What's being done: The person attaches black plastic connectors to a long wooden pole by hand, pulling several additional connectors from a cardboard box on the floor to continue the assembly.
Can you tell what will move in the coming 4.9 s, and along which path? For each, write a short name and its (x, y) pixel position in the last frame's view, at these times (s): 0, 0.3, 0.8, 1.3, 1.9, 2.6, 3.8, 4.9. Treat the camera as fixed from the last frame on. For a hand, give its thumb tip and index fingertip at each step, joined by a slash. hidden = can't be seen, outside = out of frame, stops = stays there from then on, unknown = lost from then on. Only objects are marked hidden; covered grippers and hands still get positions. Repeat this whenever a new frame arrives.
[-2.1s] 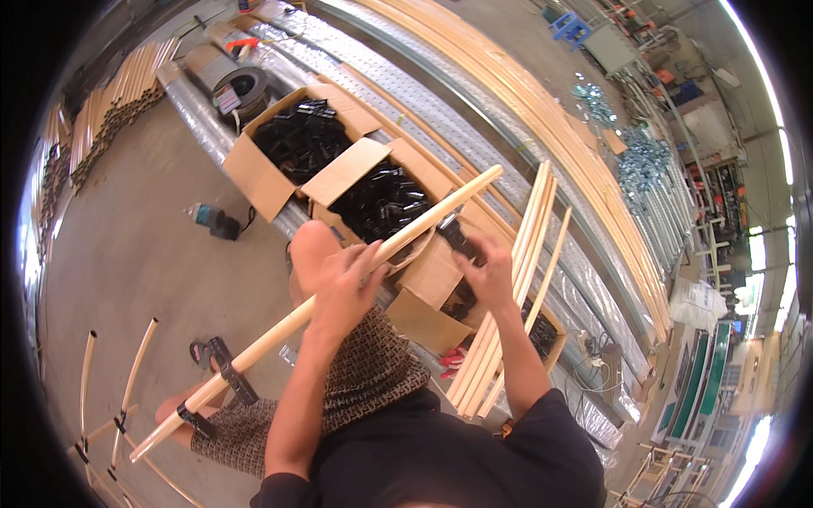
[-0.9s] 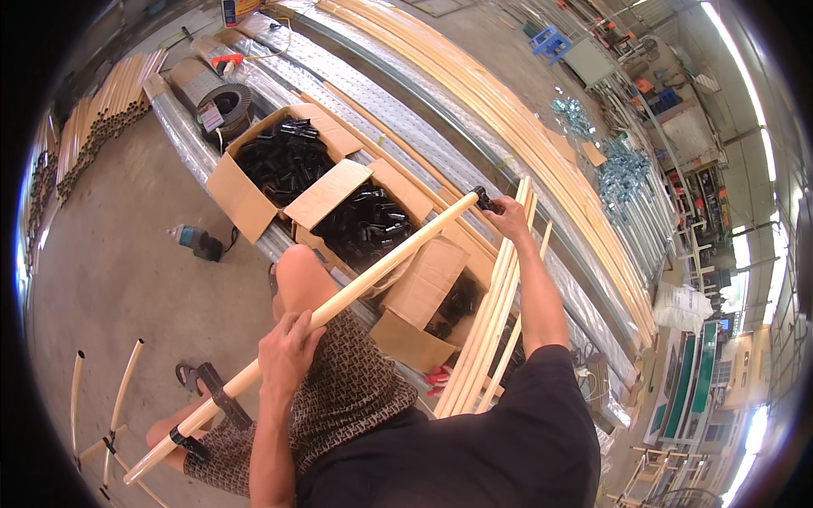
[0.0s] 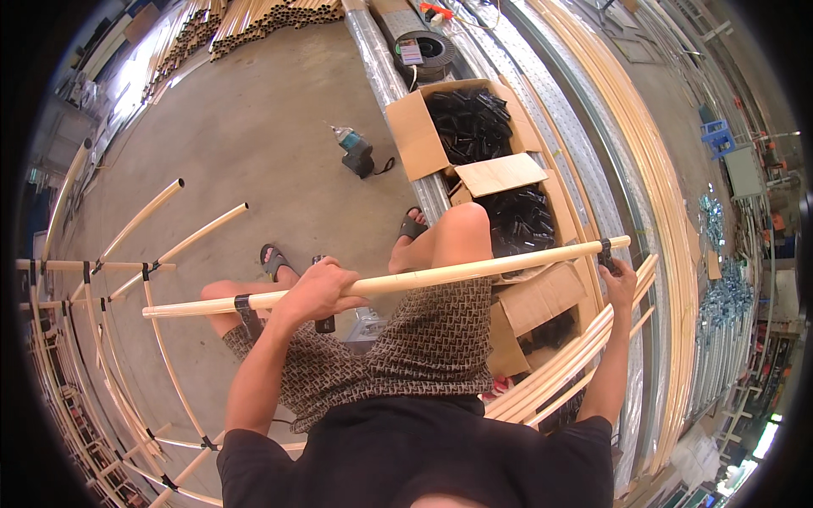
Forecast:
long wooden pole: (387, 283) (374, 285) (360, 277) (395, 259) (385, 255) (336, 281) (357, 271) (338, 279)
black clamp connector: (607, 257) (616, 248) (580, 217) (590, 199) (556, 199) (436, 261) (426, 264) (387, 278)
left hand: (363, 310)/(354, 290) (365, 303)/(359, 287) (311, 310)/(310, 291) (307, 308)/(306, 294) (315, 301)/(310, 290) (335, 296)/(333, 282) (356, 287)/(358, 262) (370, 283)/(366, 262)
right hand: (600, 268)/(608, 260) (609, 261)/(615, 252) (575, 231)/(583, 221) (583, 212)/(593, 201) (545, 218)/(556, 201) (431, 279)/(442, 265) (418, 279)/(430, 269) (381, 294)/(391, 283)

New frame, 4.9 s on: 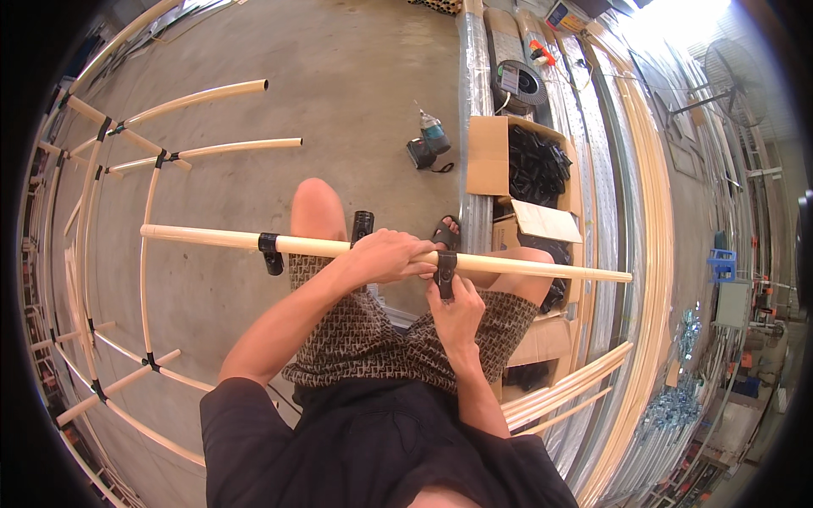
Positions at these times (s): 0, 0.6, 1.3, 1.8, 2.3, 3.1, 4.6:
left hand: (435, 272)/(431, 251) (435, 270)/(427, 252) (435, 265)/(429, 249) (431, 262)/(423, 244) (442, 280)/(447, 275) (446, 277)/(433, 264) (437, 283)/(443, 268)
right hand: (434, 285)/(446, 279) (430, 282)/(443, 273) (437, 285)/(438, 267) (443, 283)/(426, 278) (447, 282)/(440, 279) (452, 264)/(449, 241) (453, 271)/(451, 256)

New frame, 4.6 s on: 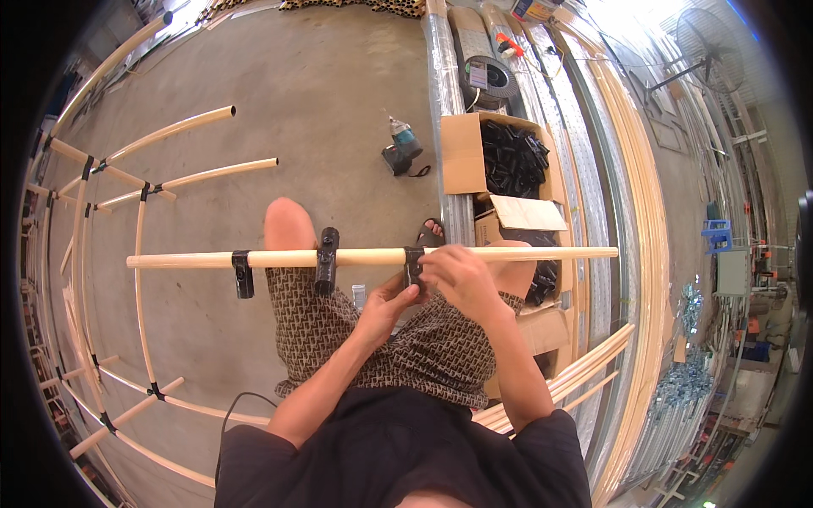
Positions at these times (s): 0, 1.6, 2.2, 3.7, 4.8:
long wooden pole: (379, 257) (386, 256) (430, 252) (454, 279) (472, 289)
black clamp connector: (414, 267) (412, 263) (416, 256) (417, 299) (417, 299)
left hand: (415, 287)/(422, 270) (417, 290)/(421, 274) (394, 288)/(395, 281) (402, 266)/(387, 257) (401, 270)/(371, 278)
right hand: (429, 272)/(425, 258) (415, 279)/(423, 269) (397, 274)/(405, 269) (514, 446)/(514, 448) (609, 309)/(598, 310)

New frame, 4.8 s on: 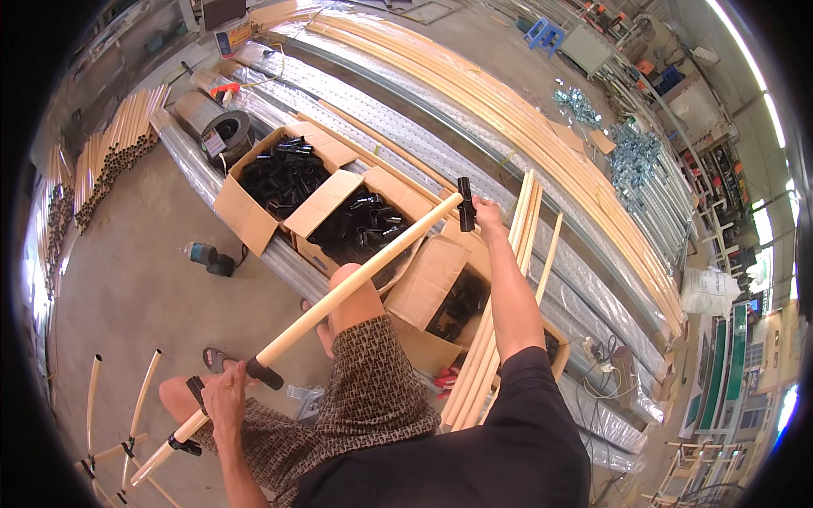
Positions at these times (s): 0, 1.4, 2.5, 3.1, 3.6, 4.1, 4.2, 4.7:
long wooden pole: (311, 317) (308, 329) (301, 339) (289, 340) (271, 370) (278, 374) (279, 374) (291, 371)
black cross-shaped tube connector: (466, 204) (464, 198) (466, 203) (371, 264) (329, 342) stops
left hand: (239, 364)/(240, 383) (242, 364)/(235, 387) (254, 363)/(243, 383) (236, 363)/(240, 382) (222, 387)/(220, 396) (223, 399)/(216, 393) (221, 400)/(213, 393) (293, 377)/(293, 372)
right hand: (472, 192)/(464, 203) (469, 185)/(461, 194) (460, 219)/(454, 197) (373, 293)/(369, 252) (458, 314)/(455, 314) (430, 306)/(446, 305) (429, 308)/(446, 305) (466, 317)/(472, 312)

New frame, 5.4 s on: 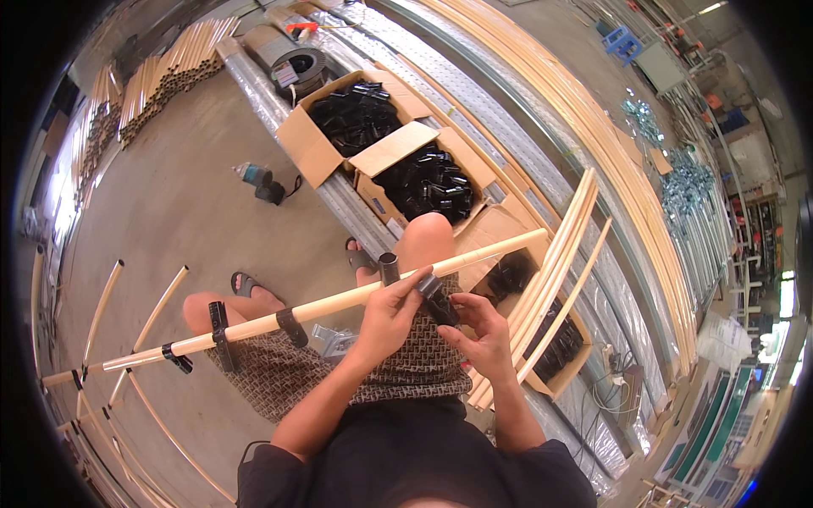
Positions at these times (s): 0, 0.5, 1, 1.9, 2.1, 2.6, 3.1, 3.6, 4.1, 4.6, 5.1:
long wooden pole: (324, 306) (324, 306) (324, 306) (324, 306) (324, 306) (324, 306) (324, 306) (344, 298) (334, 306) (335, 301) (326, 305)
black clamp connector: (437, 301) (427, 302) (442, 292) (483, 296) (487, 288) (497, 284) (511, 271) (554, 240) (548, 241) (516, 253) (492, 268)
left hand: (419, 291)/(429, 265) (405, 296)/(414, 267) (423, 286)/(429, 258) (468, 287)/(475, 266) (470, 278)/(478, 258) (482, 272)/(490, 254) (477, 272)/(480, 252) (373, 286)/(369, 264) (380, 303)/(376, 279) (385, 299)/(379, 275) (410, 289)/(390, 279)
right hand: (440, 331)/(452, 300) (423, 320)/(438, 297) (437, 309)/(453, 290) (476, 309)/(490, 295) (480, 302)/(495, 289) (491, 296)/(505, 284) (508, 284)/(525, 274) (549, 247)/(559, 246) (541, 249)/(550, 245) (510, 259)/(522, 252) (486, 275)/(496, 268)

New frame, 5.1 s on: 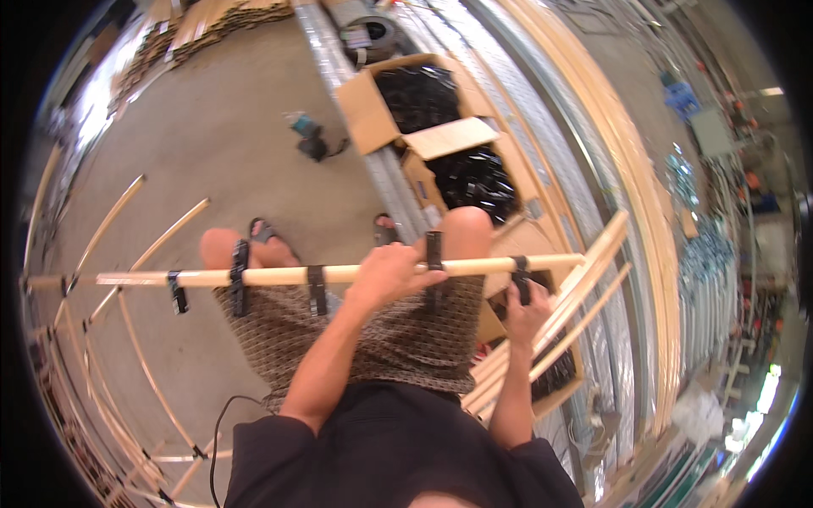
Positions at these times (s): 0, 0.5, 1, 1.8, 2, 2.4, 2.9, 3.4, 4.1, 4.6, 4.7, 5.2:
long wooden pole: (346, 273) (362, 274) (364, 274) (369, 275) (372, 274) (378, 278) (383, 276) (374, 273) (356, 278) (324, 276) (323, 275) (316, 280)
black clamp connector: (521, 279) (507, 283) (502, 283) (507, 284) (508, 283) (506, 285) (506, 284) (505, 284) (508, 282) (520, 284) stops
left hand: (444, 279)/(423, 264) (437, 278)/(412, 265) (491, 277)/(486, 259) (503, 276)/(491, 270) (505, 276)/(496, 267) (505, 280)/(499, 268) (509, 278)/(500, 264) (508, 300)/(499, 291) (510, 299)/(516, 298) (522, 298)/(524, 287) stops
right hand: (514, 285)/(525, 280) (498, 289)/(512, 283) (495, 290)/(508, 286) (500, 293)/(515, 287) (496, 293)/(515, 286) (494, 297)/(517, 289) (516, 300)/(499, 288) (516, 296)/(497, 297) (516, 296)/(521, 302) (524, 281)/(530, 283) stops

